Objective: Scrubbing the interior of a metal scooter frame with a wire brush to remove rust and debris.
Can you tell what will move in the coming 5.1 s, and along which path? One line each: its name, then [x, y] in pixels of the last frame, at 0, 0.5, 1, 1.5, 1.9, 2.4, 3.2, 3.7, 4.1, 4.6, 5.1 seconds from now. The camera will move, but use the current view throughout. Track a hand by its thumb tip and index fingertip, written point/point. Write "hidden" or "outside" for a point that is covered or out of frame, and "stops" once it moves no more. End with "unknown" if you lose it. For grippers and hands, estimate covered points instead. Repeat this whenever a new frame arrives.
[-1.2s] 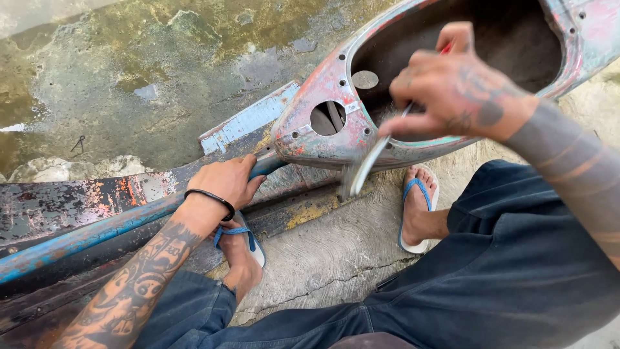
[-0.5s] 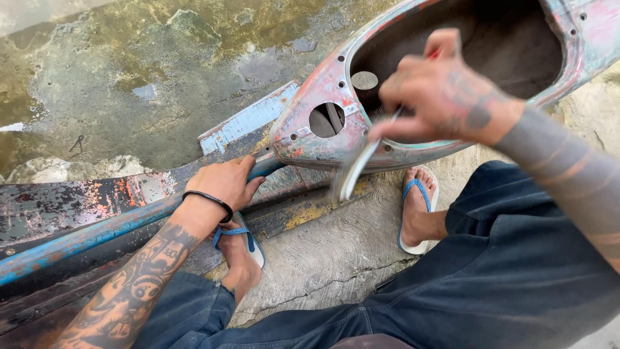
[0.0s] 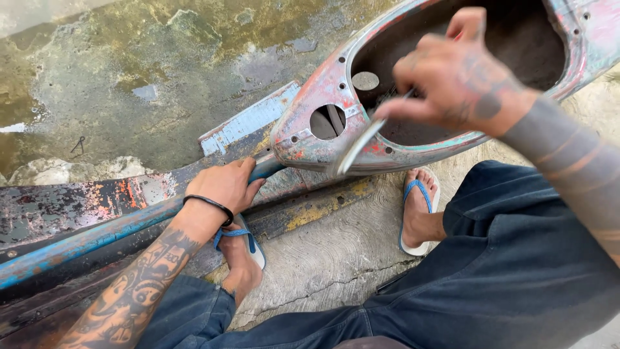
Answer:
wire brush with red handle: [382, 120] [366, 163] [371, 131] [369, 131] [364, 149] [360, 150] [378, 124] [389, 112] [382, 130] [384, 123] [393, 104]
right hand: [379, 115]/[418, 91] [347, 185]/[363, 147] [361, 131]/[398, 104] [357, 131]/[398, 108] [347, 156]/[378, 126] [349, 158]/[366, 131] [370, 128]/[404, 105] [384, 115]/[424, 90] [376, 133]/[405, 104] [379, 123]/[413, 96] [386, 102]/[426, 82]

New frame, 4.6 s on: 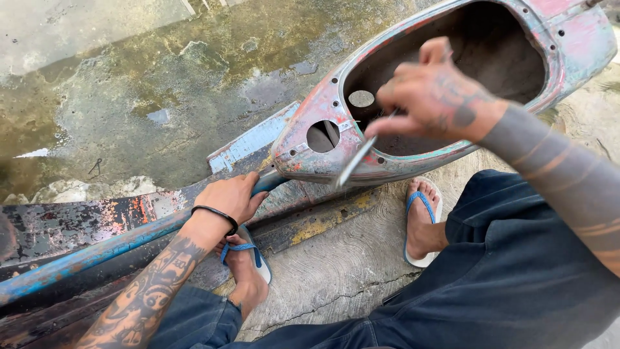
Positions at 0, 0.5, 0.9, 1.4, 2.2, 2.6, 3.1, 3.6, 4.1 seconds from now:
wire brush with red handle: [376, 137] [383, 119] [387, 120] [386, 138] [387, 143] [386, 143] [380, 159] [379, 153] [382, 128]
right hand: [371, 136]/[401, 111] [376, 117]/[412, 98] [382, 119]/[418, 102] [381, 138]/[416, 112] [381, 142]/[412, 114] [381, 142]/[413, 115] [360, 177]/[396, 143] [369, 159]/[400, 128] [376, 127]/[409, 102]

